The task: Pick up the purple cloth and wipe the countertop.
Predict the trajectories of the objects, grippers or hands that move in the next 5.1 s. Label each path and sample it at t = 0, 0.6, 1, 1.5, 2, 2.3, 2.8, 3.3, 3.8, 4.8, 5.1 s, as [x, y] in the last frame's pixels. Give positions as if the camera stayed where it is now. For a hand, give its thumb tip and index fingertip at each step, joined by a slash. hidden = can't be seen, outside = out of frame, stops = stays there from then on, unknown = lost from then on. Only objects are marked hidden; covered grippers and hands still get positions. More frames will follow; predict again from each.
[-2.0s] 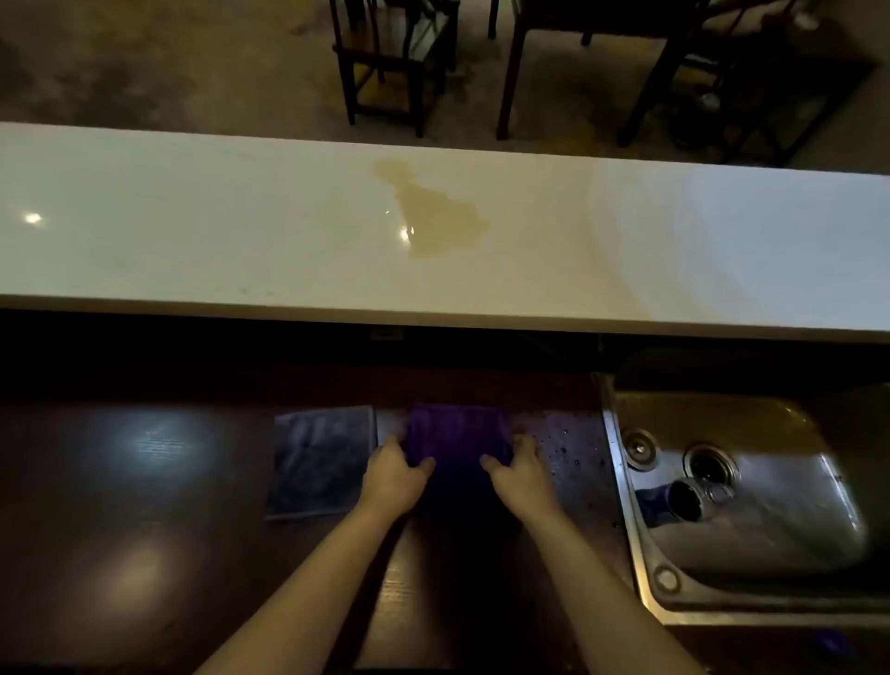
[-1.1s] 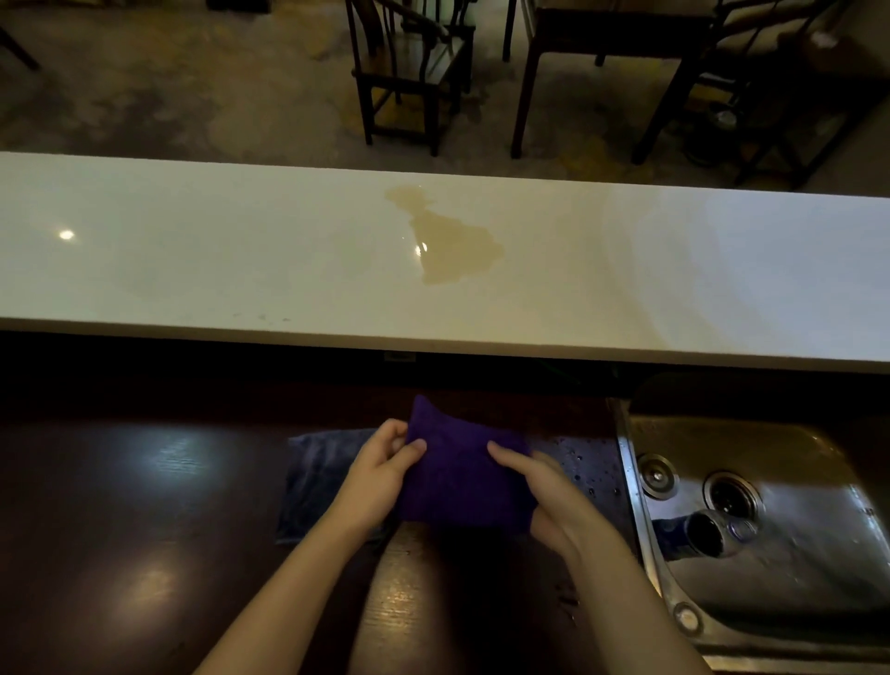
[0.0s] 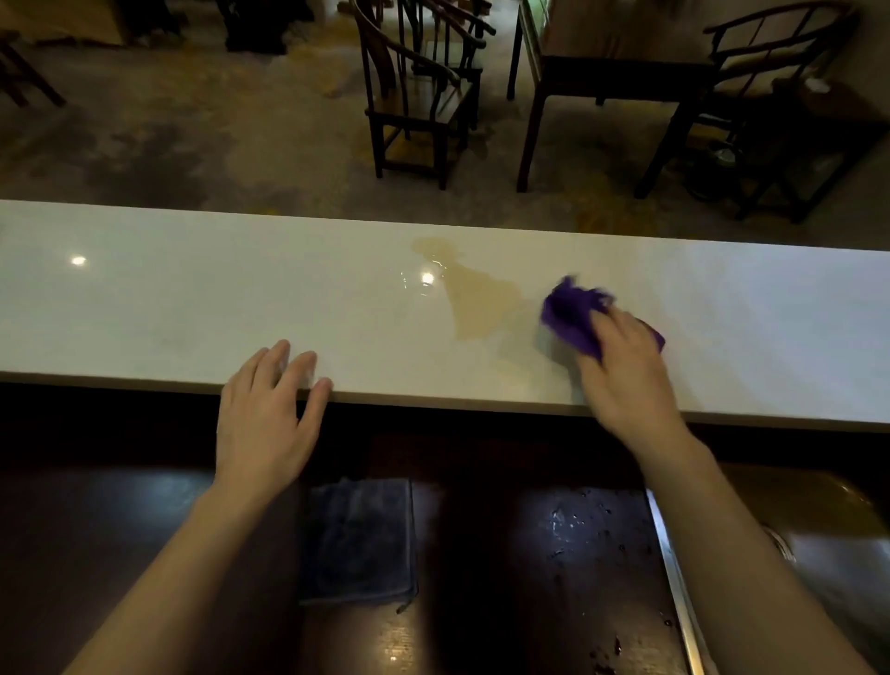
purple cloth: [591, 319] [455, 318] [397, 325] [530, 298] [543, 266] [486, 247] [350, 284] [368, 339] [491, 336] [361, 289] [339, 314]
left hand: [320, 383]/[305, 363] [318, 386]/[304, 358] [318, 387]/[303, 359] [317, 388]/[302, 359] [318, 389]/[303, 358] [318, 388]/[303, 359] [321, 388]/[303, 357] [317, 401]/[292, 366] [324, 391]/[298, 378] stops
right hand: [582, 348]/[580, 321] [409, 342]/[423, 299] [365, 371]/[353, 325] [502, 329]/[499, 292] [500, 281]/[511, 249] [446, 261]/[455, 233] [326, 318]/[314, 286] [350, 383]/[330, 347] [485, 378]/[468, 330] [325, 321]/[323, 285] [317, 354]/[307, 319]

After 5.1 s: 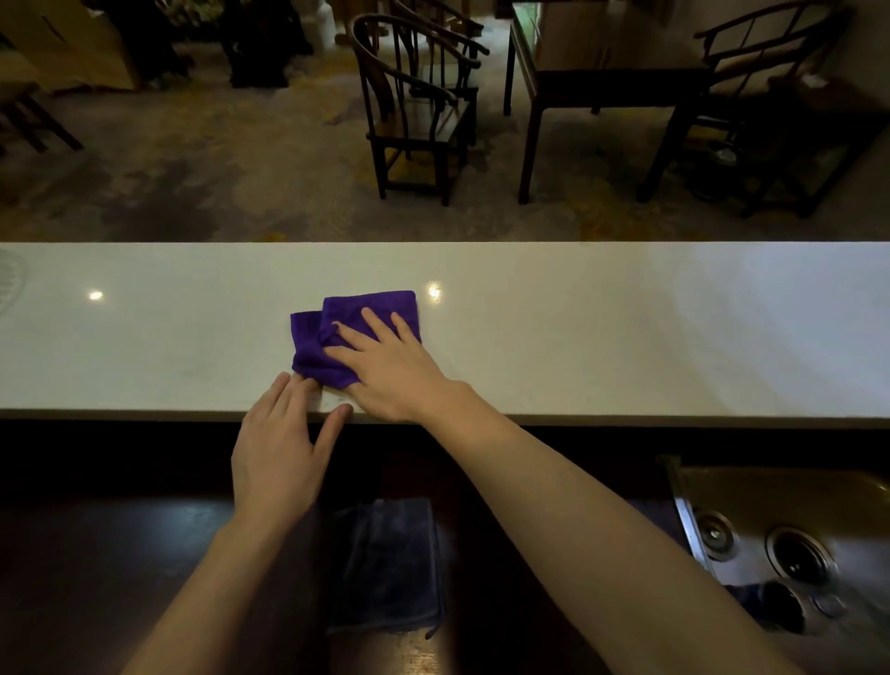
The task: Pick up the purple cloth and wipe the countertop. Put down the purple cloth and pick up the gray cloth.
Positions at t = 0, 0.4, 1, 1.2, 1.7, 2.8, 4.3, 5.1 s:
purple cloth: [355, 335] [428, 353] [545, 351] [539, 340] [554, 446] [549, 598] [515, 591] [515, 591]
left hand: [343, 409]/[317, 389] [343, 412]/[318, 394] [341, 411]/[319, 391] [345, 415]/[319, 390] [483, 455]/[471, 386] [494, 531]/[493, 519] [357, 552]/[337, 557] [328, 517]/[332, 518]
right hand: [336, 377]/[324, 342] [422, 386]/[404, 346] [505, 373]/[504, 331] [524, 336]/[515, 310] [556, 345]/[515, 356] [561, 530]/[548, 517] [404, 542]/[443, 523] [388, 518]/[367, 534]

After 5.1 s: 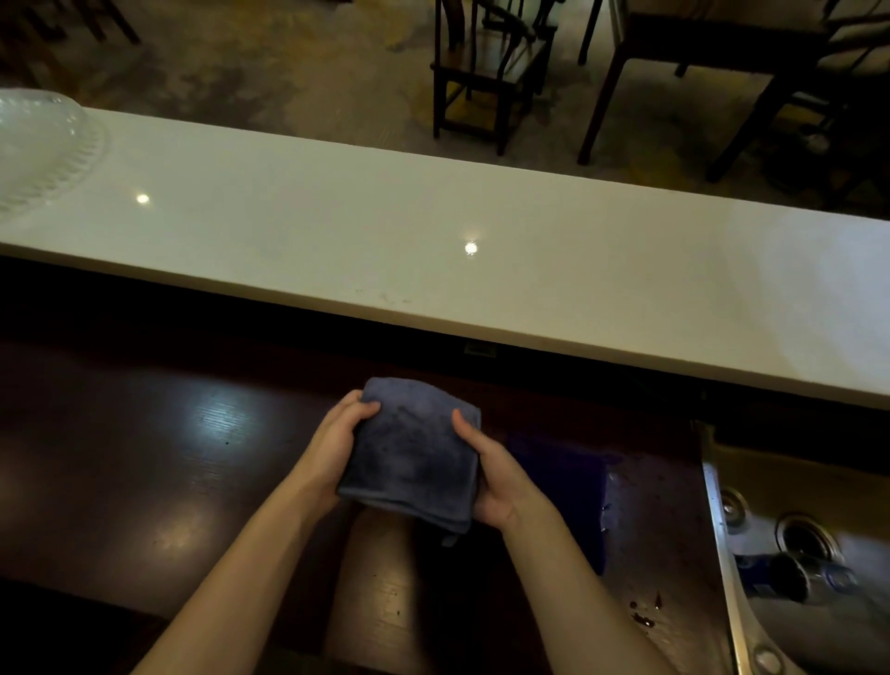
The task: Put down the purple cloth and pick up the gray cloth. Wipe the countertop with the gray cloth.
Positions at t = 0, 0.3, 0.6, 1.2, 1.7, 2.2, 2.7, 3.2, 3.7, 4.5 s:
gray cloth: [412, 454] [449, 394] [583, 324] [739, 304] [569, 282] [459, 261] [530, 253] [689, 239] [636, 205] [409, 230]
left hand: [379, 407]/[383, 409] [392, 345]/[396, 337] [387, 299]/[376, 273] [375, 323]/[353, 292] [370, 330]/[353, 290] [368, 329]/[354, 290] [366, 329]/[353, 290] [365, 332]/[352, 292] [364, 334]/[353, 290] [358, 343]/[350, 296]
right hand: [437, 416]/[412, 431] [465, 372]/[444, 359] [600, 300]/[568, 285] [668, 320]/[699, 289] [503, 323]/[515, 265] [433, 322]/[400, 273] [530, 304]/[492, 263] [682, 285]/[668, 239] [580, 229]/[593, 199] [373, 291]/[355, 250]

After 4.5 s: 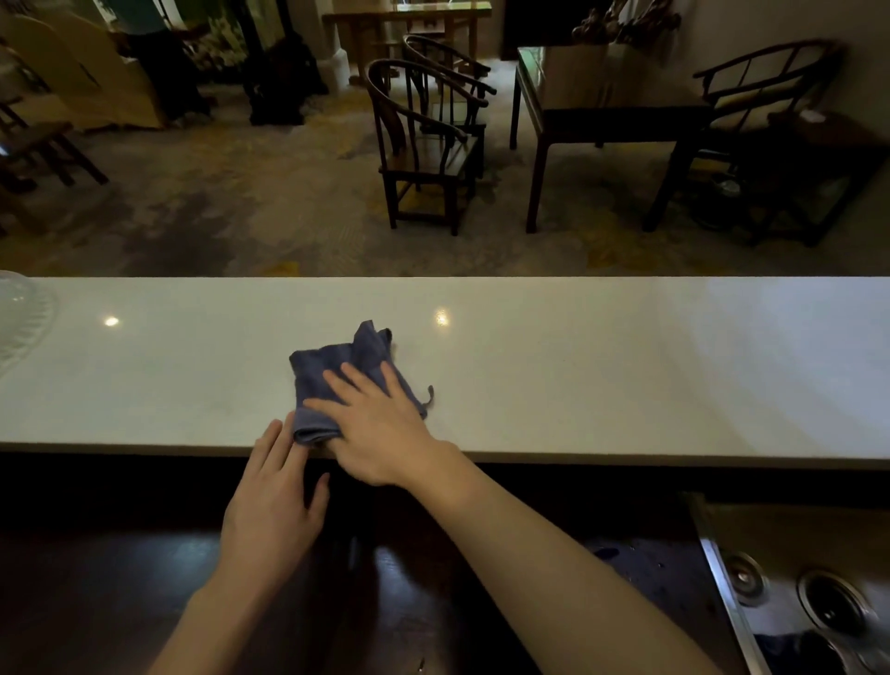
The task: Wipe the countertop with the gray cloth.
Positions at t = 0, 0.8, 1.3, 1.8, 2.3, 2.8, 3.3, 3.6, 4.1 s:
gray cloth: [350, 384] [586, 344] [432, 329] [348, 349] [346, 395] [377, 505] [387, 619] [401, 630] [398, 627]
left hand: [319, 489]/[307, 440] [323, 483]/[309, 433] [323, 484]/[310, 431] [324, 470]/[312, 428] [262, 358]/[335, 354] [330, 463]/[350, 463] [353, 590]/[354, 580] [369, 620]/[352, 581] [358, 611]/[332, 576]
right hand: [328, 433]/[307, 392] [566, 372]/[556, 332] [400, 361]/[396, 327] [338, 370]/[316, 343] [381, 338]/[349, 349] [416, 477]/[415, 455] [429, 607]/[425, 598] [437, 621]/[444, 614] [434, 619]/[443, 609]

